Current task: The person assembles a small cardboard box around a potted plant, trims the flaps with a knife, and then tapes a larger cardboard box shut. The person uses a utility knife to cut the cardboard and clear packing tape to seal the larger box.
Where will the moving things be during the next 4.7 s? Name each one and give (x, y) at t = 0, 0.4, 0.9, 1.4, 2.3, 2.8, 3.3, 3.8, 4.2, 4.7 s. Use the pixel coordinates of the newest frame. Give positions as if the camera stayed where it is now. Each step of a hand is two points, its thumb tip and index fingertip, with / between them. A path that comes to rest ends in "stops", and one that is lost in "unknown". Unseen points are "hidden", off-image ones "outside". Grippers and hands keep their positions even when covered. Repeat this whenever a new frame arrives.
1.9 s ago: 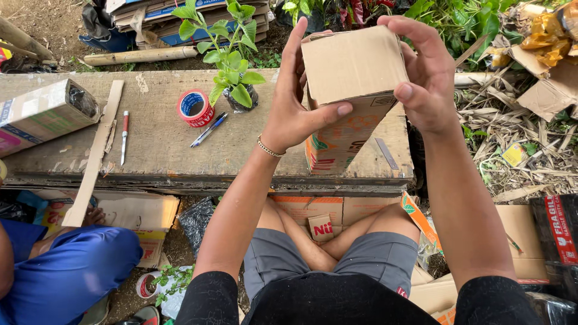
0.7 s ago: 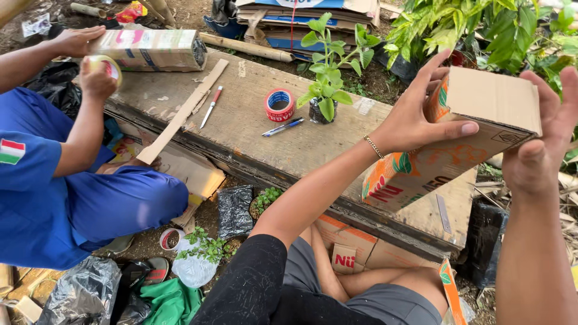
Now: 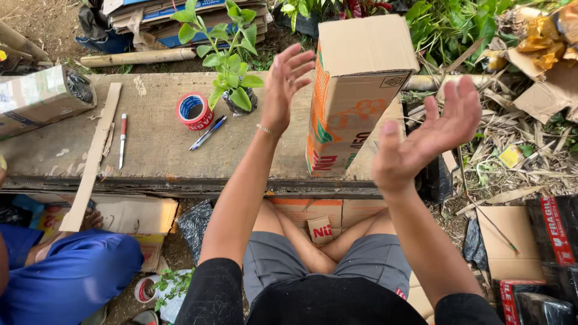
tall cardboard box with orange print: (354, 97) (344, 94) (339, 107) (328, 110) (327, 104) stops
clear packing tape roll with white core: hidden hidden hidden hidden hidden (378, 100) (377, 105) (367, 182) (352, 176) (335, 185)
left hand: (279, 59)/(299, 46) (292, 20)/(357, 14) (349, 130)/(306, 33) (333, 113)/(291, 24) (288, 114)/(269, 36) (271, 122)/(266, 77) (296, 189)/(292, 182) (358, 198)/(340, 159) (354, 212)/(320, 166) (352, 217)/(342, 190)
right hand: (388, 124)/(459, 104) (324, 89)/(366, 61) (378, 106)/(370, 49) (366, 109)/(357, 43) (357, 130)/(383, 28) (393, 72)/(392, 63) (363, 125)/(371, 112) (365, 214)/(370, 198) (362, 219)/(377, 175) (352, 217)/(368, 191)

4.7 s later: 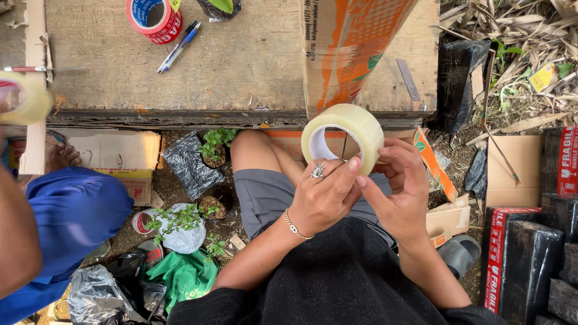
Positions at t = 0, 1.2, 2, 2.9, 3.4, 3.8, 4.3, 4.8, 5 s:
clear packing tape roll with white core: (342, 141) (349, 146) (341, 159) (325, 184) (334, 161) (344, 178) (490, 71) outside outside
left hand: (361, 179)/(354, 157) (335, 183)/(322, 143) (325, 187)/(315, 177) (321, 186)/(323, 177) (327, 112)/(331, 106) (318, 132)/(333, 126) outside outside outside
right hand: (360, 178)/(383, 150) (345, 180)/(347, 167) (340, 193)/(346, 178) (335, 220)/(346, 193) (338, 177)/(348, 159) (349, 159)/(350, 156) (476, 112)/(539, 57) outside outside

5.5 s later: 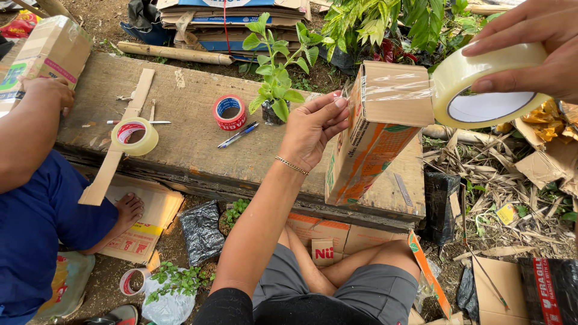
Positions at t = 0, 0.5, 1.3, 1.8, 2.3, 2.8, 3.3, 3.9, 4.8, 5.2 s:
tall cardboard box with orange print: (379, 131) (379, 131) (379, 131) (379, 131) (374, 135) (383, 148) (383, 146) (387, 142) (384, 133) (389, 133)
clear packing tape roll with white core: (492, 83) (481, 89) (474, 102) (478, 100) (484, 100) (501, 110) (493, 127) (464, 141) (421, 182) (412, 187)
left hand: (338, 101)/(340, 94) (343, 104)/(345, 97) (344, 112)/(341, 121) (340, 80)/(334, 36) (337, 105)/(333, 67) (433, 153)/(443, 41) (426, 155)/(424, 66) (423, 157)/(424, 83) (400, 124)/(436, 99) (389, 125)/(443, 106)
right hand: (476, 85)/(475, 54) (473, 81)/(485, 60) (468, 91)/(480, 63) (470, 97)/(488, 33) (471, 98)/(504, 9) (482, 113)/(505, 64) (466, 137)/(470, 106) (447, 150)/(457, 131) (430, 190)/(414, 169) (419, 195)/(403, 179)

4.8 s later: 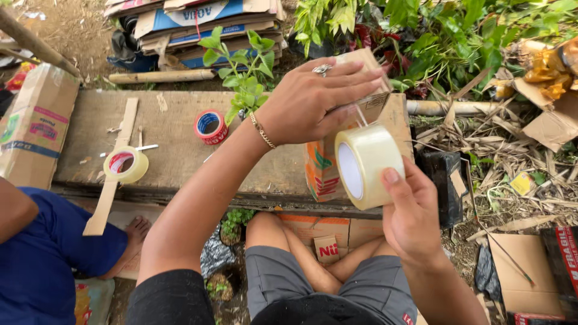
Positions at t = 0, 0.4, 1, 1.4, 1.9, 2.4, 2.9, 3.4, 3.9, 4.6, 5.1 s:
tall cardboard box with orange print: (341, 122) (348, 121) (346, 120) (345, 118) (353, 121) (356, 125) (356, 117) (362, 109) (353, 120) (362, 134) (362, 134)
clear packing tape roll with white core: (368, 166) (365, 169) (346, 168) (342, 165) (358, 171) (356, 188) (360, 185) (365, 181) (361, 198) (361, 198) (357, 212)
gray utility knife blade: (397, 175) (397, 175) (397, 175) (397, 175) (397, 175) (397, 175) (397, 175) (397, 175) (395, 172) (425, 144) (366, 107)
left hand: (352, 111)/(379, 80) (344, 114)/(389, 86) (339, 114)/(381, 91) (363, 63)/(346, 73) (400, 119)/(389, 58) (397, 136)/(374, 82) (435, 122)/(378, 86) (417, 129)/(374, 79) (416, 129)/(366, 89) (370, 150)/(355, 114) (363, 211)/(322, 175)
right hand: (390, 172)/(375, 153) (383, 178)/(370, 164) (350, 188)/(349, 172) (349, 182)/(348, 166) (353, 215)/(340, 190) (352, 205)/(346, 202) (370, 209)/(353, 190) (360, 207)/(354, 198) (392, 182)/(403, 173) (422, 162)/(430, 151) (390, 114)/(389, 109)

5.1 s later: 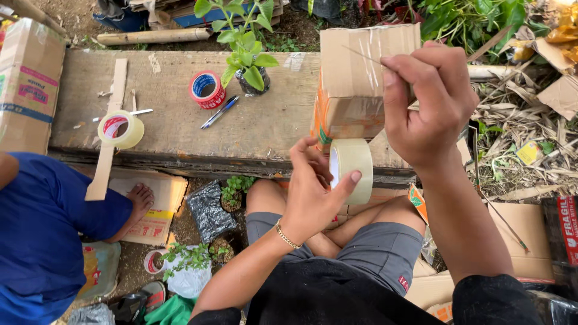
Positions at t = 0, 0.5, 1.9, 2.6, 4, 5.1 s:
tall cardboard box with orange print: (361, 95) (361, 95) (361, 95) (361, 95) (361, 95) (347, 89)
clear packing tape roll with white core: (350, 172) (349, 168) (339, 160) (337, 162) (321, 181) (268, 218)
gray utility knife blade: (363, 56) (359, 45) (407, 121) (368, 108) (399, 131) (378, 149)
left hand: (357, 172)/(317, 136) (355, 164)/(363, 130) (344, 152)/(356, 125) (341, 153)/(353, 129) (326, 175)/(340, 156) (263, 209)/(269, 193)
right hand: (388, 64)/(387, 57) (381, 55)/(378, 47) (417, 128)/(421, 121) (400, 118)/(383, 116) (406, 139)/(411, 134) (343, 114)/(363, 42)

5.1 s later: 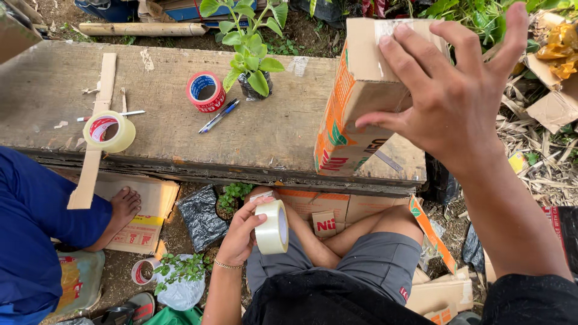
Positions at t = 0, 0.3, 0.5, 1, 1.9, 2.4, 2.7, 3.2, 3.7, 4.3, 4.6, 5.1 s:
tall cardboard box with orange print: (375, 99) (376, 97) (374, 97) (377, 99) (350, 87) (363, 88) (375, 91) (361, 84) (392, 97) (386, 98) stops
clear packing tape roll with white core: (272, 227) (274, 227) (275, 224) (281, 231) (280, 232) (279, 229) (280, 232) (277, 228) (288, 238) (313, 216) (328, 203) (363, 182)
left hand: (266, 216)/(271, 200) (267, 216)/(272, 200) (268, 214)/(274, 199) (276, 218)/(280, 204) (274, 218)/(278, 205) (271, 217)/(275, 205) (272, 218)/(276, 206) (272, 217)/(274, 204) (287, 226)/(286, 209) (316, 218)/(304, 188) (330, 206)/(315, 174) (335, 164)/(337, 159)
right hand: (367, 124)/(393, 54) (387, 92)/(402, 54) (386, 117)/(400, 64) (508, 40)/outside (390, 81)/(378, 46) (354, 124)/(404, 57) (412, 96)/(391, 59) (374, 140)/(435, 96) (393, 137)/(395, 107) (371, 135)/(382, 104) (360, 207)/(381, 167) (373, 212)/(374, 177)

